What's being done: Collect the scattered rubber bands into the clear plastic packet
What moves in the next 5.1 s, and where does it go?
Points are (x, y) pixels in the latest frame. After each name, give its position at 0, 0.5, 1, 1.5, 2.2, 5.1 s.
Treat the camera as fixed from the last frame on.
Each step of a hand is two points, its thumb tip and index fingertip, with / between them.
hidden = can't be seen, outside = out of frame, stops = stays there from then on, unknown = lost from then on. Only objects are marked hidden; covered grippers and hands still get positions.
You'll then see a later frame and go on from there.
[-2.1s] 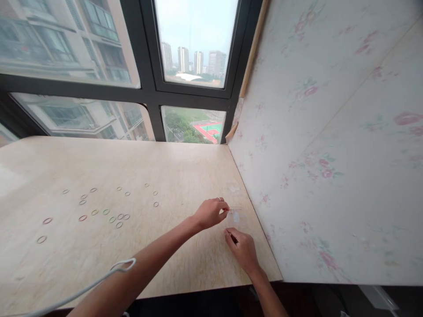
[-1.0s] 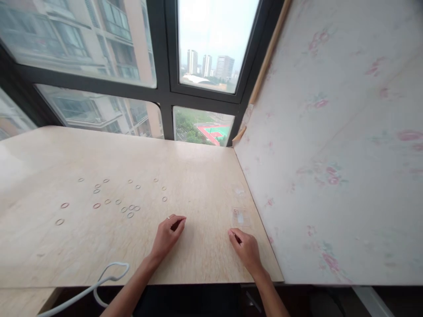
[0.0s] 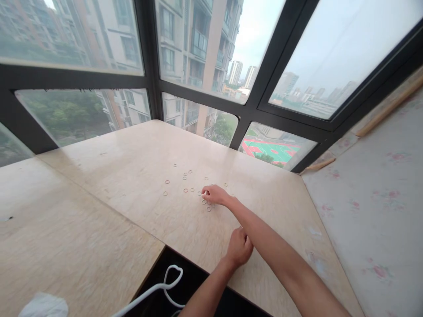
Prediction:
dark rubber band: (186, 174) (186, 174) (185, 175) (195, 187) (310, 248) hidden
right hand: (205, 196)/(202, 195) (196, 188)/(193, 185) (189, 177)/(185, 176) (198, 189)/(197, 189) (313, 246)/(310, 251) (327, 299)/(320, 290)

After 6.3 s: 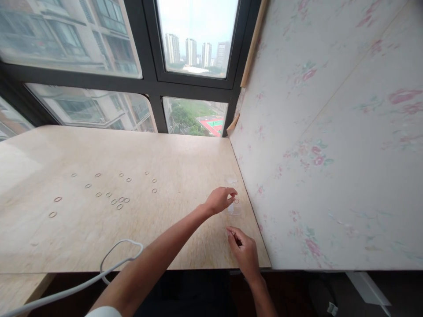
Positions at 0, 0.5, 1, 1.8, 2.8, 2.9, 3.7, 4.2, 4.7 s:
dark rubber band: (155, 191) (155, 191) (155, 191) (161, 199) (236, 200) (236, 201) hidden hidden hidden
purple rubber band: (122, 200) (122, 200) (122, 200) (122, 200) (122, 200) (122, 200) (122, 200) (122, 200) (137, 195)
left hand: (234, 198)/(238, 196) (193, 199)/(197, 198) (171, 210)/(174, 211) (172, 212)/(178, 211) (173, 209)/(177, 208) (173, 208)/(178, 208) (152, 201)/(157, 199) (109, 200)/(115, 192) (114, 200)/(122, 196)
right hand: (230, 233)/(226, 230) (227, 232)/(225, 230) (152, 203)/(153, 199) (160, 200)/(160, 199) (232, 197)/(235, 202) (234, 199)/(236, 203) (220, 225)/(223, 225) stops

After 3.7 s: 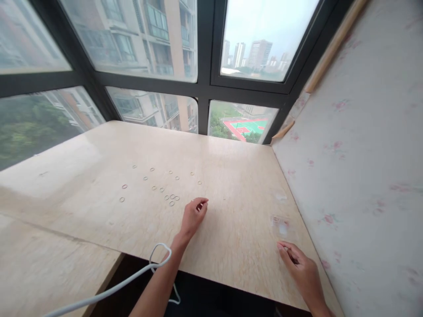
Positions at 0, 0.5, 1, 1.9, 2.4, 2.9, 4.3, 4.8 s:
purple rubber band: (172, 196) (172, 196) (187, 195) (222, 191) (292, 217) hidden hidden hidden
red rubber band: (124, 187) (124, 187) (124, 187) (124, 187) (124, 187) (124, 187) (124, 187) (133, 189)
left hand: (205, 204)/(208, 203) (166, 195)/(170, 188) (169, 196)/(174, 192) (224, 197)/(225, 194) (292, 217)/(297, 216) (288, 210)/(287, 209) (195, 221)/(196, 223) unknown
right hand: (279, 248)/(278, 248) (277, 250)/(277, 248) (278, 250)/(277, 247) (279, 248)/(274, 247) (282, 249)/(275, 248) (282, 249)/(275, 248) (122, 190)/(121, 186) unknown

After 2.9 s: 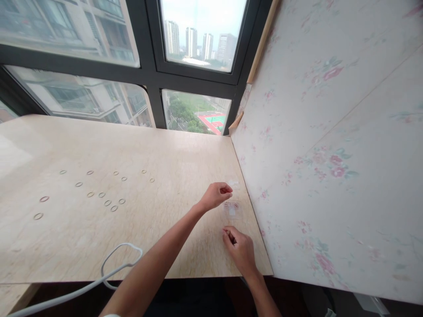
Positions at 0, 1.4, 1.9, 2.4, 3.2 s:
red rubber band: (44, 199) (44, 199) (59, 201) (74, 202) (193, 198)
left hand: (231, 195)/(231, 194) (136, 224)/(137, 226) unknown
right hand: (225, 232)/(222, 232) (27, 206)/(29, 202) unknown

